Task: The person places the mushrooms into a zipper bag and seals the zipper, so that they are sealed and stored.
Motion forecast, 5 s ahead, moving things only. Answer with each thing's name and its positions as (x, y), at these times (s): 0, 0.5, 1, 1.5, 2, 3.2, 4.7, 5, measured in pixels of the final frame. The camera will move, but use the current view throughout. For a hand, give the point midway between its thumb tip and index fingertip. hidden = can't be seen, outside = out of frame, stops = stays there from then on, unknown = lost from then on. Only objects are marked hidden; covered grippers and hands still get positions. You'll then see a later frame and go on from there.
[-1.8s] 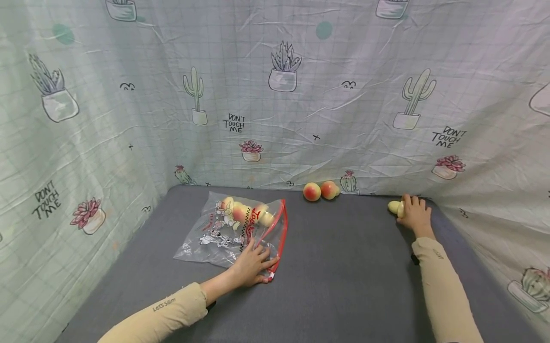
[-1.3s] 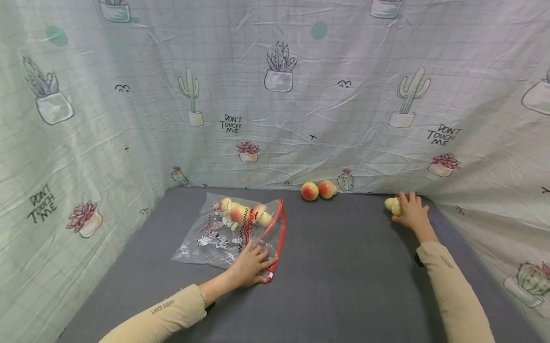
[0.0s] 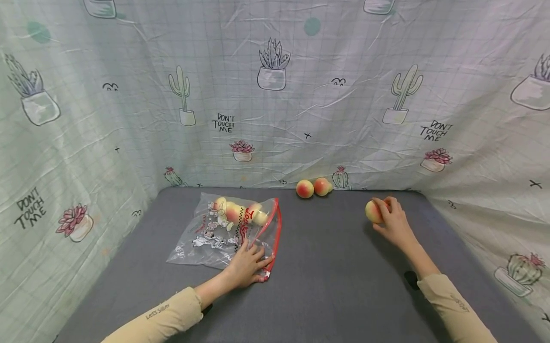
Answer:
yellow-red toy mushroom: (376, 211) (367, 219) (357, 225) (341, 227) (325, 229) (291, 230) (277, 231) (274, 230)
right hand: (373, 213) (364, 221) (350, 227) (336, 228) (321, 231) (289, 231) (275, 233) (272, 232)

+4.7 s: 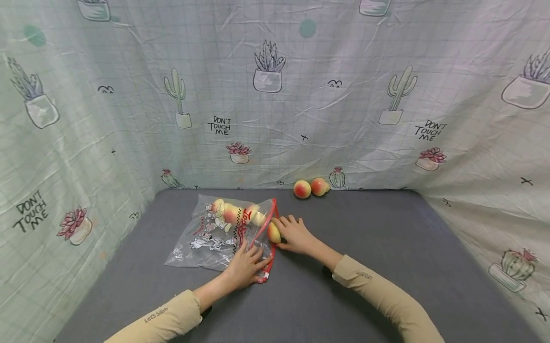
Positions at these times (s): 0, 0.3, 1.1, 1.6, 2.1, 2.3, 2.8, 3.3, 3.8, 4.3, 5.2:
right hand: (272, 233) (270, 232) (271, 230) (274, 229) (274, 229) (274, 229) (273, 228) (271, 230) (277, 233) (280, 241) (280, 240)

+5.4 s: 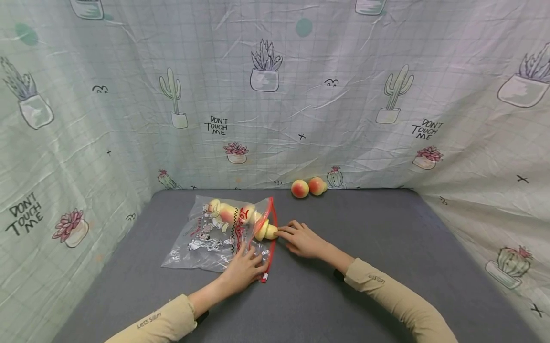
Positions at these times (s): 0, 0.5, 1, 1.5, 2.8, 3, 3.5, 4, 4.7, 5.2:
yellow-red toy mushroom: (265, 230) (263, 230) (261, 232) (256, 231) (247, 231) (246, 231) stops
right hand: (279, 241) (278, 241) (275, 242) (270, 244) (262, 247) (262, 247) (260, 247) (258, 246) (260, 246) (264, 245)

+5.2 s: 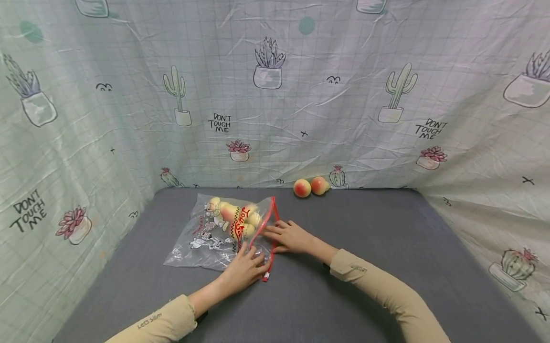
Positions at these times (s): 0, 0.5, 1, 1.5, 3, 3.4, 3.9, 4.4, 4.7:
right hand: (266, 244) (277, 235) (294, 221) (315, 203) (318, 185) (316, 186) (319, 191) (323, 192) (323, 193)

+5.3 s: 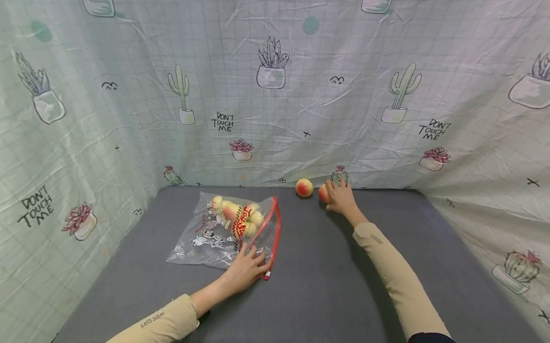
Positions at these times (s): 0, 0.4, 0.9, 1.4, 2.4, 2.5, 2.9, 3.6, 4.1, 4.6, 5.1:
yellow-red toy mushroom: (327, 193) (327, 197) (324, 203) (318, 211) (304, 228) (302, 229) (297, 230) (282, 234) (276, 236) (272, 237) (269, 237)
right hand: (325, 195) (325, 199) (322, 205) (316, 214) (303, 231) (301, 232) (296, 233) (282, 237) (275, 238) (271, 239) (268, 238)

